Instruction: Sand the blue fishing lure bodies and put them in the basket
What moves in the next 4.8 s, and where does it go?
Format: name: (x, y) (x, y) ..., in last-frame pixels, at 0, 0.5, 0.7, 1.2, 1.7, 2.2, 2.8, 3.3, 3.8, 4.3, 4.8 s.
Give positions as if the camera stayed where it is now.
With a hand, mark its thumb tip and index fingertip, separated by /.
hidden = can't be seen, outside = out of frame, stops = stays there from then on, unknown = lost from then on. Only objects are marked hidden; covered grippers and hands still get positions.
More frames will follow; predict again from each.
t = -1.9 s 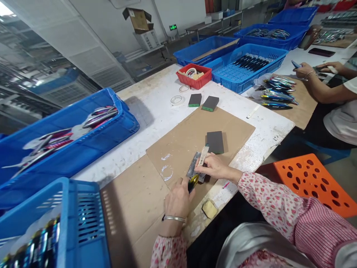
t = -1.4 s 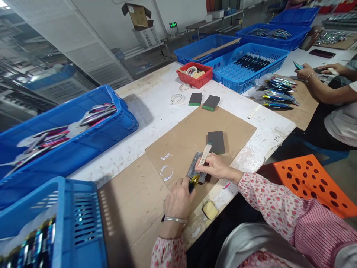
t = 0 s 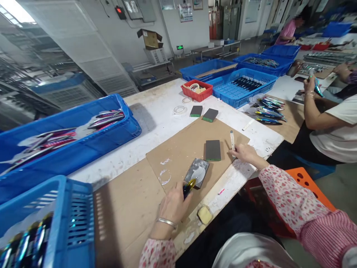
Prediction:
blue and yellow fishing lure: (186, 190) (187, 189) (187, 190) (188, 190) (187, 190) (188, 190) (188, 190) (189, 190) (187, 186) (194, 188) (194, 188)
dark gray sanding sponge: (213, 150) (211, 150) (203, 156) (198, 158) (184, 163) (192, 160) (180, 165) (196, 157) (202, 148) (195, 162) (194, 158)
left hand: (188, 191)/(186, 186) (187, 191)/(185, 188) (187, 191)/(186, 187) (186, 193)/(186, 188) (185, 193)/(185, 189) (185, 193)/(186, 189) (185, 193)/(184, 191) (185, 194)/(186, 190) (193, 187)/(186, 183) (196, 187)/(192, 185) (196, 187)/(192, 185)
right hand: (231, 149)/(236, 152) (210, 159)/(203, 142) (205, 170)/(195, 151) (190, 167)/(188, 160) (184, 169)/(182, 162) (186, 168)/(184, 161) (181, 170)/(180, 163) (188, 165)/(186, 159) (196, 144)/(195, 139) (191, 165)/(189, 159) (191, 162)/(190, 158)

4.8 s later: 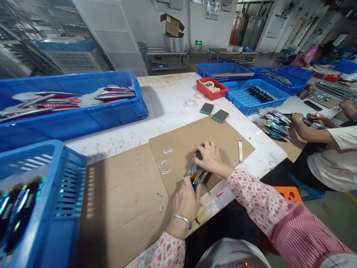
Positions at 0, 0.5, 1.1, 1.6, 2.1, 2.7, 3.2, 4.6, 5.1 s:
blue and yellow fishing lure: (194, 185) (194, 184) (194, 184) (194, 186) (191, 186) (191, 183) (196, 180) (193, 195) (192, 191)
dark gray sanding sponge: (200, 155) (199, 153) (201, 156) (201, 163) (205, 148) (204, 148) (206, 147) (206, 160) (208, 146)
left hand: (197, 185)/(192, 182) (197, 185)/(192, 181) (197, 185)/(192, 181) (196, 185)/(191, 181) (195, 186)/(189, 181) (192, 187)/(191, 172) (195, 188)/(192, 177) (203, 184)/(199, 172) (205, 184)/(198, 172)
right hand: (196, 158)/(195, 154) (196, 159)/(194, 155) (197, 160)/(196, 155) (197, 161)/(195, 156) (201, 151)/(201, 146) (197, 149)/(197, 143) (200, 149)/(201, 143) (202, 156)/(201, 150) (204, 154)/(203, 149)

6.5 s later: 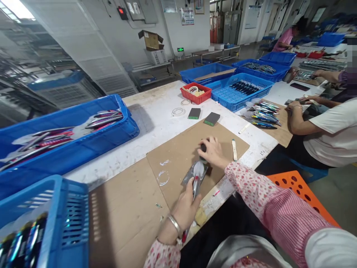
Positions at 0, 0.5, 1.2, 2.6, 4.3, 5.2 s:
blue and yellow fishing lure: (195, 191) (192, 186) (193, 184) stops
dark gray sanding sponge: (204, 148) (200, 157) (204, 156) (205, 156) (195, 158) (192, 161)
left hand: (197, 193)/(192, 178) (187, 191)/(188, 180) (186, 190)/(189, 182) (184, 192)/(190, 181) (189, 197)/(190, 178) (193, 192)/(191, 180)
right hand: (199, 152)/(199, 148) (194, 163)/(192, 158) (195, 163)/(193, 157) (196, 161)/(194, 157) (190, 160)/(190, 151) (189, 163)/(188, 155)

